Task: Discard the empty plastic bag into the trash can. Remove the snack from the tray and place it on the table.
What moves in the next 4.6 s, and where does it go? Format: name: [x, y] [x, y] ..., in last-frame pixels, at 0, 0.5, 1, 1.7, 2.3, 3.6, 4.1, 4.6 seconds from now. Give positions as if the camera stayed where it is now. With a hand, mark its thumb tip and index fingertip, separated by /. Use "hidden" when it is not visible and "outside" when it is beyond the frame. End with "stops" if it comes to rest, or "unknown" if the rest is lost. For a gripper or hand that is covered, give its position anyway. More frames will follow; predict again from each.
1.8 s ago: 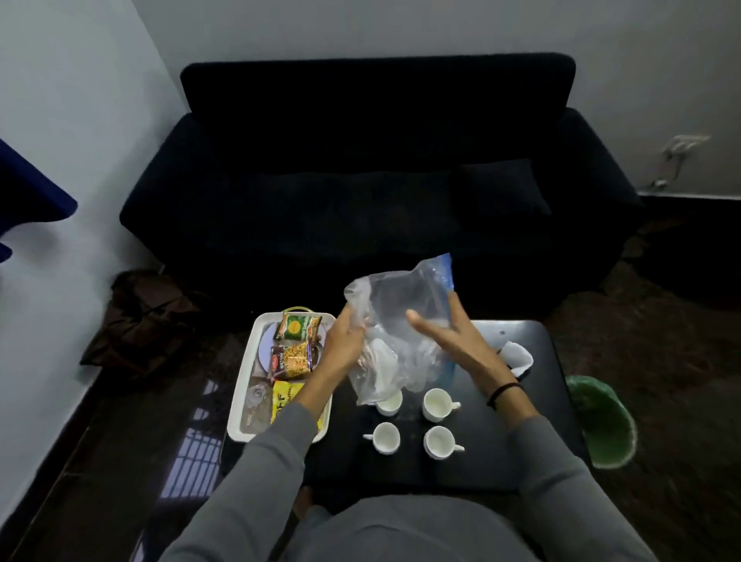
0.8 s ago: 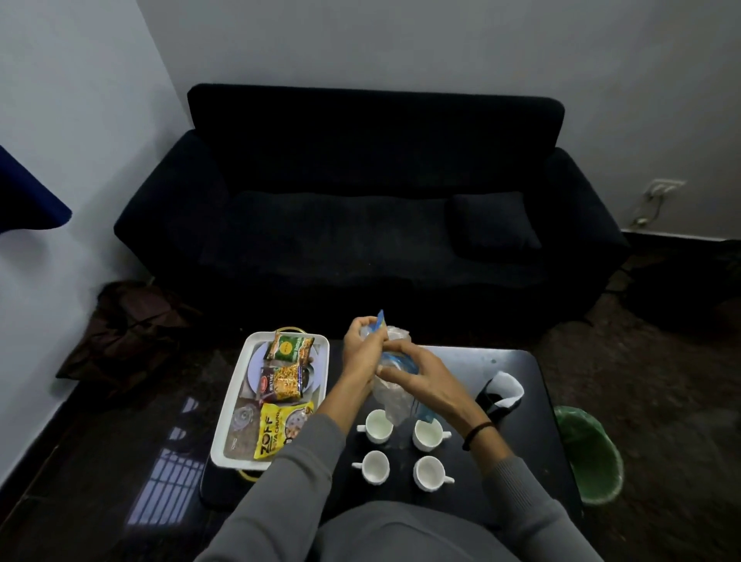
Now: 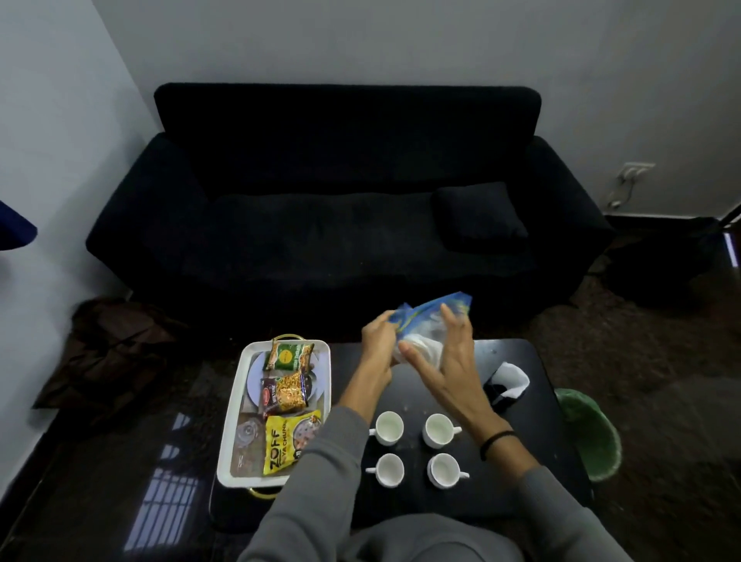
clear plastic bag with blue zip strip: [425, 330] [563, 365] [623, 414] [619, 425] [605, 427] [600, 417] hidden hidden
left hand: [401, 326]/[409, 314] [536, 330]/[546, 356] [586, 397]/[595, 414] [603, 424]/[586, 416] [592, 421]/[589, 423] [515, 410]/[524, 411] [364, 405]/[369, 405] [293, 446]/[264, 446]
right hand: [404, 343]/[438, 308] [549, 332]/[544, 353] [603, 388]/[613, 410] [614, 425]/[609, 430] [612, 436]/[608, 442] [527, 413]/[523, 414] [373, 401]/[371, 403] [302, 427]/[307, 412]

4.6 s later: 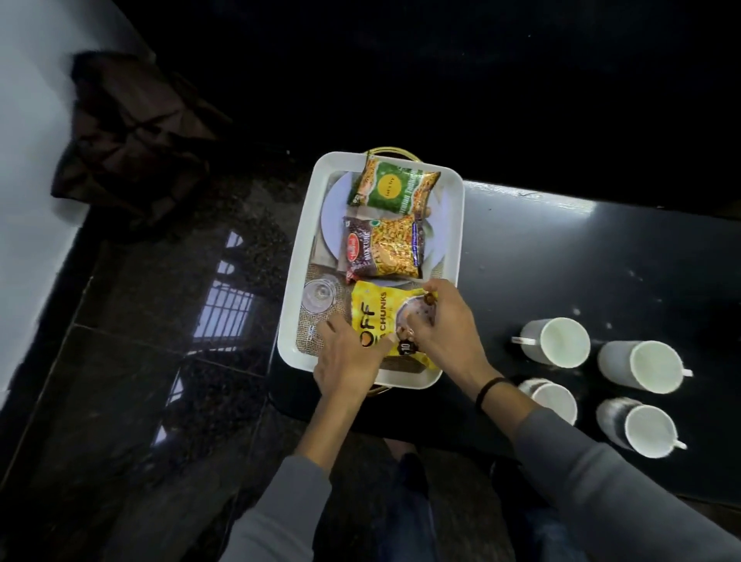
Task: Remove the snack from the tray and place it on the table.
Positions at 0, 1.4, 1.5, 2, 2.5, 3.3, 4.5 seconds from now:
yellow Zoff soya chunks packet: [391, 321] [521, 256] [536, 248] [542, 253] [523, 231] [523, 233] [531, 231]
left hand: [393, 335]/[345, 321] [521, 232]/[522, 228] [530, 230]/[524, 214] [529, 251]/[513, 233] [512, 242]/[482, 219] [495, 237]/[482, 245] [390, 257]/[390, 235]
right hand: [413, 312]/[420, 289] [537, 248]/[524, 240] [547, 249]/[540, 227] [563, 223]/[550, 231] [534, 241]/[519, 223] [540, 223]/[550, 202] [414, 243]/[403, 220]

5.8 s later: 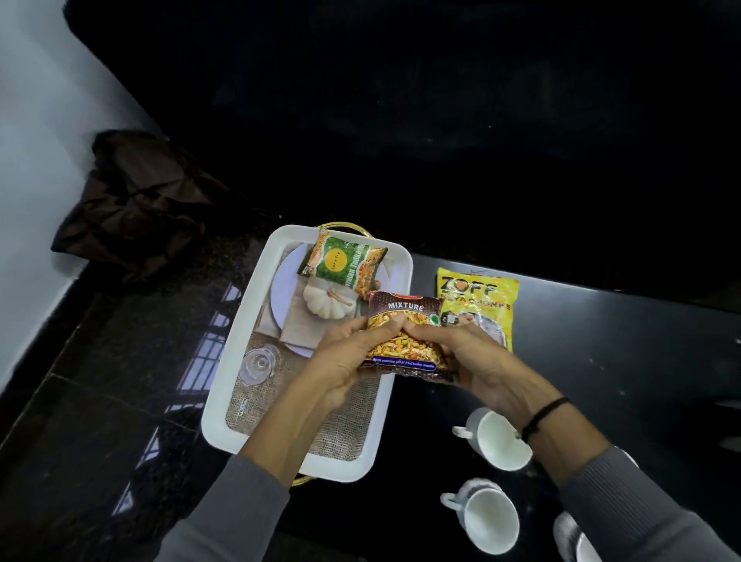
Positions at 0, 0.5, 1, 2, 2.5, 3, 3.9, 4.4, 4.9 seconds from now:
maroon Haldiram's mixture packet: [405, 335] [548, 324] [561, 327] [560, 339] stops
green snack packet: [343, 262] [343, 262] [343, 262] [343, 262] [343, 262] [331, 274] [379, 281] [606, 331] [633, 354]
left hand: [408, 320]/[400, 320] [547, 323]/[520, 302] [519, 326]/[511, 292] [491, 323]/[486, 289] [357, 311]/[354, 281] [314, 286]/[305, 280] [374, 275]/[373, 266] [576, 340]/[558, 302] [561, 346]/[545, 297]
right hand: [403, 332]/[403, 345] [560, 300]/[539, 315] [568, 327]/[576, 297] [505, 330]/[511, 316] [376, 292]/[378, 263] [335, 262]/[349, 250] [376, 282]/[383, 276] [622, 315]/[613, 320] [644, 344]/[651, 317]

